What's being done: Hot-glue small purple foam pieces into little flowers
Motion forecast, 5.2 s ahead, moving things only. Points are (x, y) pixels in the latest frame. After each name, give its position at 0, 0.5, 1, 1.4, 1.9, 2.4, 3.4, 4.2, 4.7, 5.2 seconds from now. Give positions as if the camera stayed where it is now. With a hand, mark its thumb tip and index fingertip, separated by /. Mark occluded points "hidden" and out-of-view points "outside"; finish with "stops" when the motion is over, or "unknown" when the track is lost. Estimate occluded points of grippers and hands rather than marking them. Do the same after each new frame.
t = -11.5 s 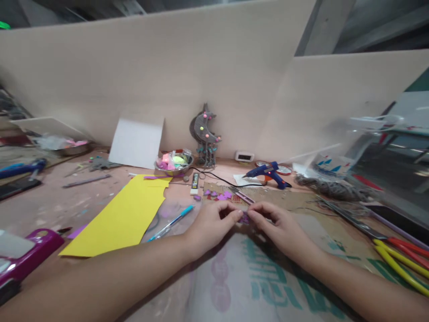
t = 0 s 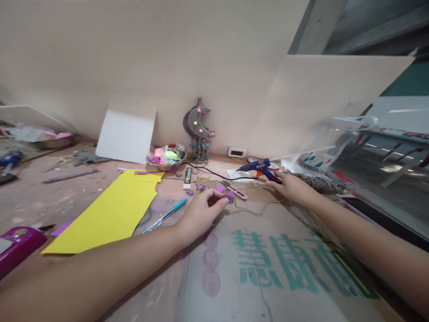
purple foam flower with gray yarn: (229, 196) (229, 196) (232, 200) (236, 205) (237, 207) (237, 209) (233, 201) (237, 210) stops
left hand: (229, 199)/(226, 203) (228, 198)/(226, 200) (232, 203)/(229, 207) (232, 206)/(233, 209) (233, 202)/(235, 208) (233, 205)/(234, 212) (229, 199)/(229, 204) (232, 207)/(238, 211) (233, 206)/(237, 211) (235, 212)/(240, 210)
right hand: (265, 181)/(268, 176) (235, 210)/(237, 197) (241, 194)/(239, 197) (240, 190)/(239, 195) (238, 193)/(238, 199) (237, 194)/(237, 199) (234, 204)/(232, 203) (240, 200)/(236, 202) stops

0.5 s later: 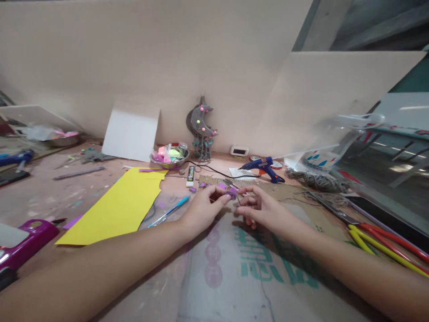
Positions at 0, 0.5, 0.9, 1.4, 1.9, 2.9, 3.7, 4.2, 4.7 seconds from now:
purple foam flower with gray yarn: (232, 193) (234, 198) (238, 202) (240, 205) (239, 206) (235, 199) (239, 207) stops
left hand: (230, 196)/(229, 197) (234, 200)/(232, 204) (235, 203)/(235, 206) (235, 200)/(237, 205) (236, 202)/(236, 209) (231, 196)/(231, 201) (235, 204)/(240, 208) (235, 204)/(239, 209) (237, 209)/(243, 207)
right hand: (237, 207)/(239, 194) (244, 192)/(241, 195) (242, 188)/(241, 193) (240, 191)/(240, 196) (240, 192)/(239, 196) (236, 201)/(235, 201) (242, 198)/(239, 200) stops

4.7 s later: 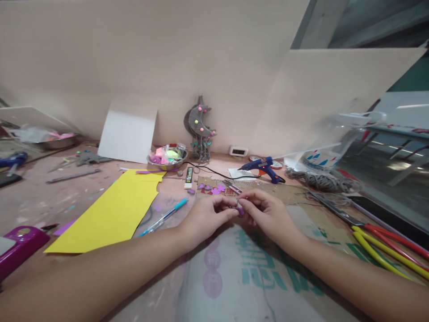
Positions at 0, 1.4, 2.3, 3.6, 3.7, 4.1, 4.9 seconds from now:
purple foam flower with gray yarn: (240, 210) (234, 203) stops
left hand: (237, 212)/(242, 210) (232, 200)/(233, 202) (232, 200)/(231, 202) (235, 204)/(235, 207) (236, 205)/(236, 207) (233, 201)/(235, 206) (232, 200)/(231, 207)
right hand: (239, 200)/(238, 201) (242, 198)/(232, 195) (238, 200)/(236, 203) (235, 203)/(236, 209) (236, 202)/(236, 208) (237, 202)/(237, 210) (243, 196)/(238, 202)

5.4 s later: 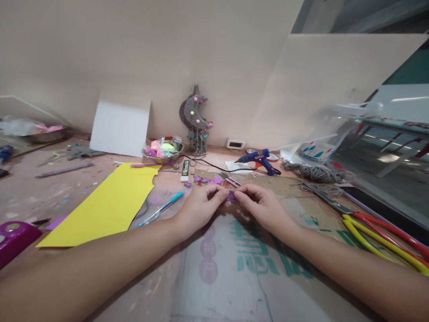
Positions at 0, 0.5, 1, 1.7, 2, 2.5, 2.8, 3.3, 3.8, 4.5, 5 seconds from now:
purple foam flower with gray yarn: (231, 196) (230, 199) (230, 202) (231, 199) (231, 195) (231, 196) (232, 193) (236, 200) (233, 197) (235, 206) (236, 207)
pink thread snips: (231, 181) (231, 181) (231, 181) (231, 181) (231, 181) (231, 181) (231, 181) (232, 181) (250, 168) (247, 199) (246, 201)
left hand: (230, 192)/(232, 200) (229, 194)/(232, 198) (230, 193)/(230, 198) (213, 176)/(216, 189) (226, 190)/(223, 192) (223, 184)/(222, 193) (232, 196)/(232, 197) (231, 202)/(229, 205) (229, 199)/(229, 199) (230, 204)/(234, 205) (230, 204)/(234, 205)
right hand: (234, 193)/(234, 201) (234, 196)/(234, 203) (233, 198)/(232, 205) (234, 195)/(235, 204) (235, 191)/(235, 199) (235, 192)/(236, 199) (237, 190)/(237, 199) (236, 189)/(232, 178) (261, 175)/(249, 168) (250, 200)/(239, 194) (249, 202)/(237, 195)

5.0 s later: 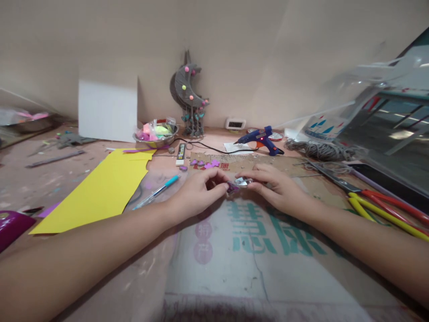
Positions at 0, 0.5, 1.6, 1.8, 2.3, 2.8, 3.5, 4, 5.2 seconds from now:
purple foam flower with gray yarn: (233, 189) (233, 190) (229, 175) (225, 169) (225, 171) (226, 176) (225, 179) (229, 178) (230, 179)
pink thread snips: (244, 182) (243, 183) (229, 162) stops
left hand: (227, 186)/(231, 187) (227, 188)/(230, 188) (225, 174)/(222, 176) (223, 171)/(220, 174) (225, 173)/(219, 176) (223, 169)/(226, 176) (223, 171)/(227, 182) (228, 180)/(228, 184) (228, 180)/(229, 186)
right hand: (248, 183)/(235, 176) (248, 185)/(235, 178) (239, 162)/(232, 154) (239, 159)/(235, 169) (231, 175)/(230, 180) (228, 179)/(231, 186) (229, 176)/(231, 182) stops

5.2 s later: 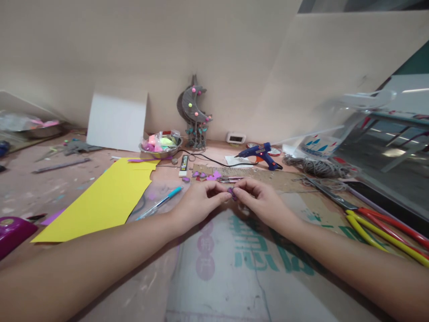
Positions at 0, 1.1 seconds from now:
right hand: (232, 189)/(235, 196) (255, 163)/(261, 168)

